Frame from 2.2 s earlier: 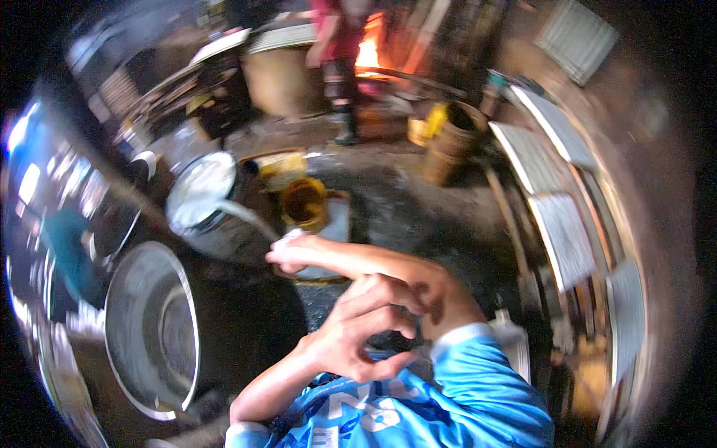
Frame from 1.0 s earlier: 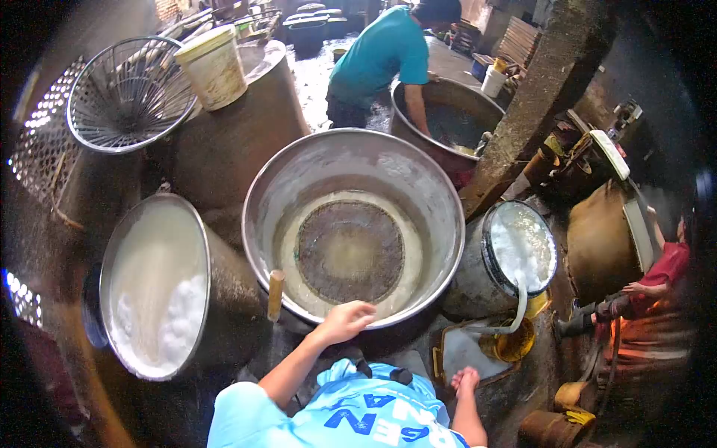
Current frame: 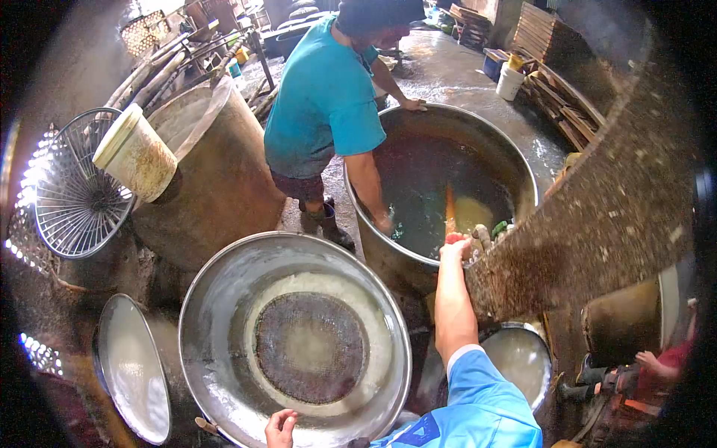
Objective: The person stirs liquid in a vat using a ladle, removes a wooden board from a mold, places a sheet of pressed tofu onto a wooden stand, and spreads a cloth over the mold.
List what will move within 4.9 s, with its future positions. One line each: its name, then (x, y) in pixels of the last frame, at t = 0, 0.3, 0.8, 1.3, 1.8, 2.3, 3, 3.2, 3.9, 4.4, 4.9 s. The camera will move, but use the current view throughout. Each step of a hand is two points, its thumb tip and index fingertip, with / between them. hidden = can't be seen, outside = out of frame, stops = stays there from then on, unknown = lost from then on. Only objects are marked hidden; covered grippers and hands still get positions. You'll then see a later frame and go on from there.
metal ladle with wooden handle: (206, 426) (206, 426) (206, 426) (206, 426) (206, 426) (206, 426) (208, 428) (226, 418) (95, 332) (79, 364) (102, 373)
left hand: (291, 419)/(291, 413) (317, 376)/(316, 373) (387, 254)/(404, 250) (409, 242)/(429, 236) (370, 274)/(381, 273) (354, 296)/(378, 281) outside outside outside outside (115, 445)/(116, 444)
right hand: (470, 237)/(464, 235) (477, 234)/(472, 234) (448, 224)/(437, 224) (432, 232)/(426, 229) (471, 240)/(462, 238) (445, 234)/(432, 238) (195, 445)/(178, 436) (203, 427)/(199, 424) (112, 373)/(112, 369) (95, 403)/(96, 402) (105, 396)/(106, 396)

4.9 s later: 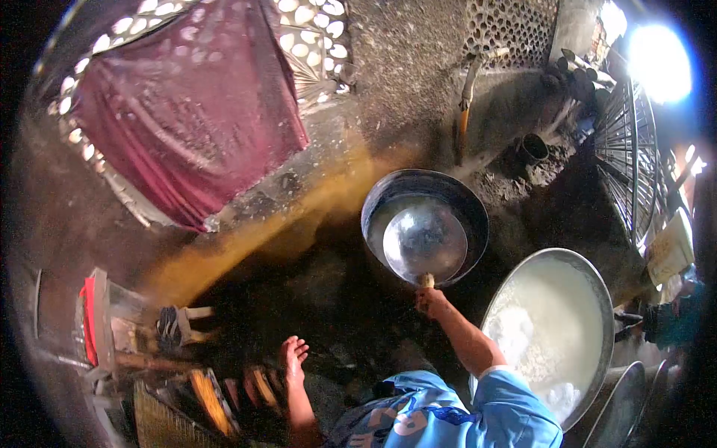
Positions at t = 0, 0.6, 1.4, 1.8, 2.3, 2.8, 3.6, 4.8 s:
metal ladle with wooden handle: (425, 244) (437, 247) (486, 243) (529, 353) (543, 410) (573, 347) (519, 336) (562, 359)
left hand: (293, 342)/(295, 340) (302, 361)/(305, 366) (357, 295)/(359, 295) (324, 311)/(324, 314) (418, 307)/(417, 308) (385, 321)/(384, 321) (377, 301)/(377, 302) (399, 322)/(395, 322)
right hand: (419, 291)/(419, 292) (440, 269)/(448, 271) (470, 283)/(472, 287) (496, 385)/(497, 390) (519, 428)/(519, 430) (554, 358)/(555, 363) (499, 345)/(497, 345) (542, 364)/(542, 368)

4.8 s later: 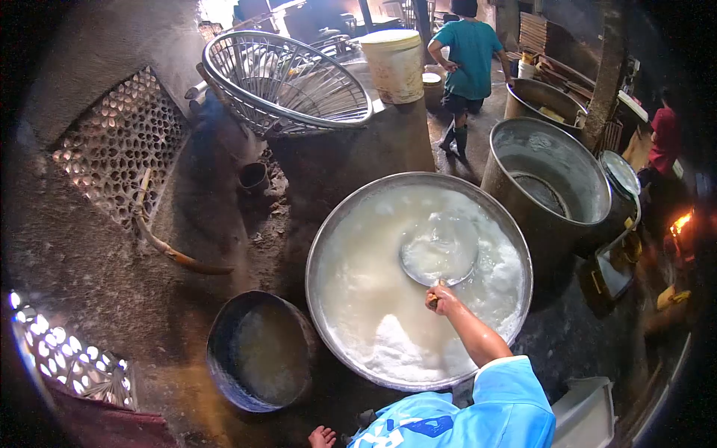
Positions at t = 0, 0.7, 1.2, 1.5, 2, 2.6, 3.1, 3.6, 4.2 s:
metal ladle with wooden handle: (438, 253) (377, 292) (406, 329) (437, 313) (433, 269) (399, 300) (466, 330) (612, 253) (595, 370)
left hand: (321, 428)/(324, 427) (305, 433)/(310, 431) (301, 439)/(306, 437) (312, 432)/(316, 430) (332, 425)/(334, 423) (344, 442)/(346, 440) outside (391, 438)/(396, 436) (503, 365)/(504, 364)
right hand: (427, 291)/(431, 292) (366, 327)/(371, 327) (392, 361)/(397, 363) (413, 346)/(417, 349) (413, 305)/(418, 306) (402, 330)/(406, 331) (486, 347)/(489, 349) (593, 317)/(598, 311) (576, 399)/(577, 401)

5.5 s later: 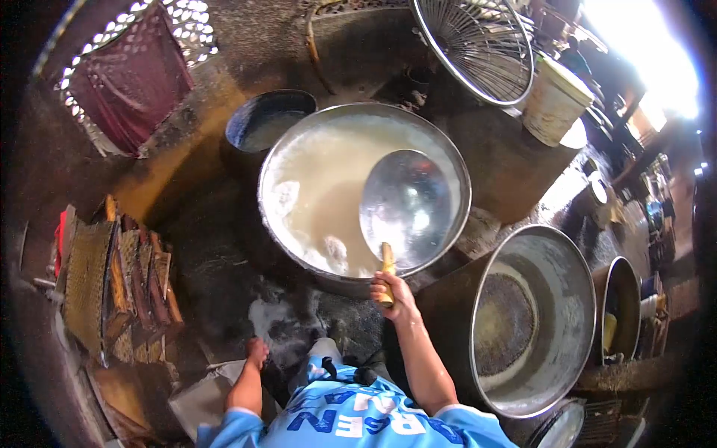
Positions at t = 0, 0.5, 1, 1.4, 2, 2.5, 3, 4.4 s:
metal ladle with wooden handle: (404, 213) (346, 227) (372, 230) (408, 209) (413, 149) (358, 129) (310, 160) (381, 230)
left hand: (262, 339)/(264, 342) (265, 354)/(269, 356) (248, 282)/(252, 280) (252, 309)/(254, 314) (263, 307)/(267, 311) (273, 347)/(278, 350) (280, 360)/(285, 361) (277, 362)/(285, 365)
right hand: (380, 275)/(385, 281) (320, 267)/(323, 272) (341, 249)/(341, 253) (386, 216)/(385, 218) (395, 150)/(397, 151) (352, 143)/(353, 145) (330, 179)/(332, 180) (438, 250)/(435, 247)

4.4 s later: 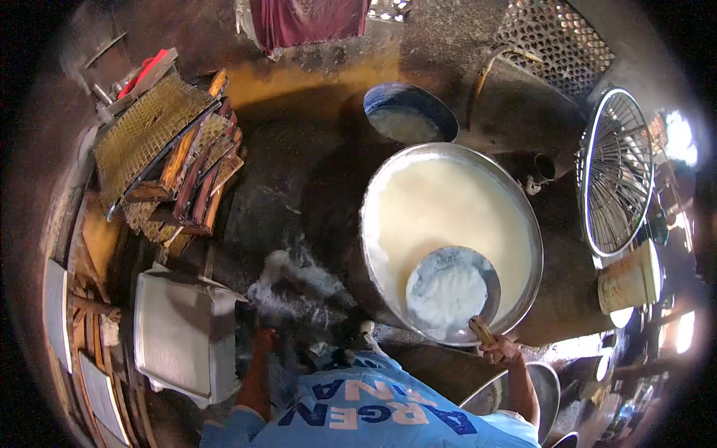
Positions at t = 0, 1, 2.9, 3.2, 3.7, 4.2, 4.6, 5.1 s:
metal ladle with wooden handle: (453, 296) (296, 329) (431, 420) (431, 420) hidden hidden hidden hidden
left hand: (274, 329)/(279, 336) (249, 380)/(253, 380) (261, 425)/(262, 423) (278, 424)/(280, 422) (245, 430)/(246, 427) outside/(255, 445) outside outside
right hand: (485, 348)/(483, 342) (327, 375)/(329, 358) outside outside (358, 390)/(352, 392) (307, 379)/(308, 379) (195, 410)/(194, 407) (192, 415)/(189, 410)

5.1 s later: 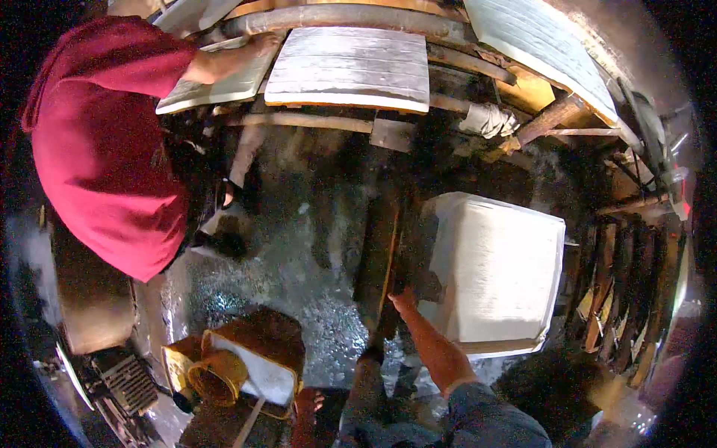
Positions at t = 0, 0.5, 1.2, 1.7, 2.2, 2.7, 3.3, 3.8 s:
dark wooden board: (383, 260) (456, 273) (531, 302) (536, 287) (514, 274) (513, 279) (513, 279) (552, 277)
white cloth holding pressed tofu: (493, 274) (493, 274) (493, 274) (493, 274) (493, 274) (430, 270) (478, 254) (440, 267)
left hand: (310, 388)/(316, 387) (330, 333)/(336, 332) (451, 328)/(437, 330) (474, 310)/(459, 299) (474, 300)/(472, 282) (410, 316)/(398, 314) (502, 358)/(494, 355) (547, 312)/(534, 301)
right hand: (389, 291)/(395, 282) (492, 291)/(489, 277) (559, 329)/(557, 328) (553, 304)/(561, 291) (538, 287)/(547, 275) (419, 226)/(412, 220) (542, 185)/(539, 178) (550, 292)/(552, 288)

